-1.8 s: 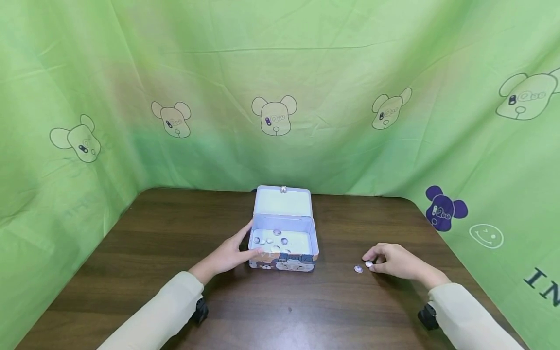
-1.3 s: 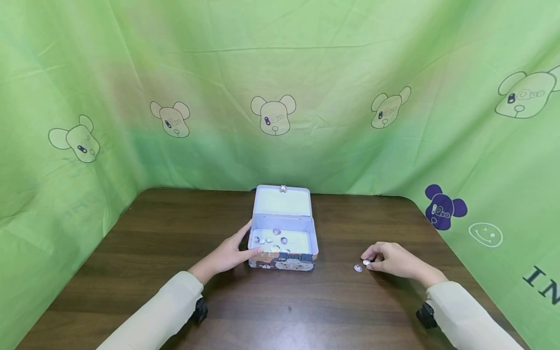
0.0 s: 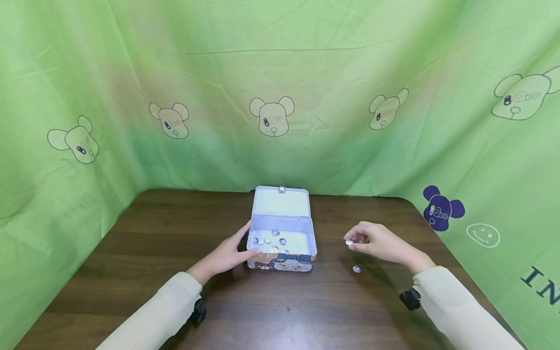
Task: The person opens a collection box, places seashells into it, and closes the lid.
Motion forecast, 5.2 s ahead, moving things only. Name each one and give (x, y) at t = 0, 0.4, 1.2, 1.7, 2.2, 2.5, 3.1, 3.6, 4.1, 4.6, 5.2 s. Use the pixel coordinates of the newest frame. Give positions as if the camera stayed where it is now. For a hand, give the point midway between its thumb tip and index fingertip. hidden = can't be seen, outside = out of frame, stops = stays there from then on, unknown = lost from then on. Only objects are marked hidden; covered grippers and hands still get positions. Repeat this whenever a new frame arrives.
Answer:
small white seashell: (349, 242) (331, 236) (297, 229) (290, 229) (289, 244) stops
right hand: (362, 244) (344, 237) (312, 230) (305, 230) (304, 228) (307, 228) (326, 233) (345, 244) (361, 258) (368, 269) (369, 271)

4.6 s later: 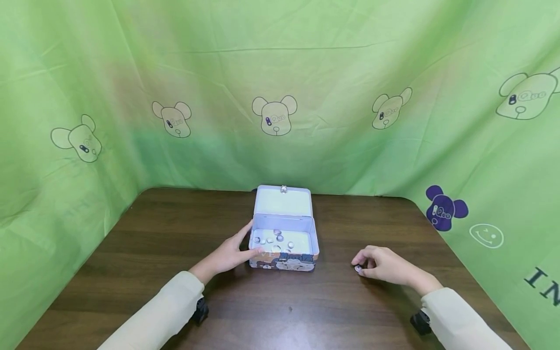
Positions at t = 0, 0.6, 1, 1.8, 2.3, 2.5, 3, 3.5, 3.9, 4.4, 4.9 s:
small purple-white seashell: (358, 268) (359, 271) (360, 272) (349, 252) (329, 235) (320, 230) (303, 227) (295, 227) (296, 234) stops
right hand: (370, 269) (371, 271) (372, 271) (361, 251) (343, 234) (334, 229) (316, 226) (308, 227) (307, 226) (313, 223) (324, 217)

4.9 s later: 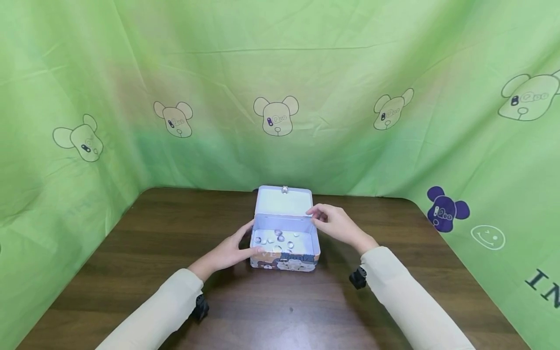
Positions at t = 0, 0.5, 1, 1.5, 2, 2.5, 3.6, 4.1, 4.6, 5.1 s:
left hand: (273, 232) (267, 214) (264, 209) (270, 210) (271, 208) (271, 205) (272, 197) (271, 191) (271, 194) (270, 202)

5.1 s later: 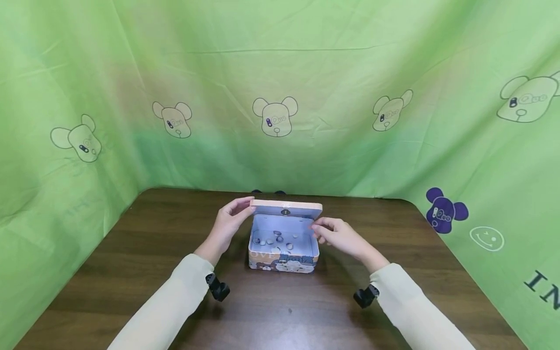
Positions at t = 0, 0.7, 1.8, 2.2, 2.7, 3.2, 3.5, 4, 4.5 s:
left hand: (269, 203) (267, 217) (267, 235) stops
right hand: (326, 228) (308, 235) (299, 260) (299, 268) (296, 271) (296, 272) (296, 271) (296, 272) (303, 271)

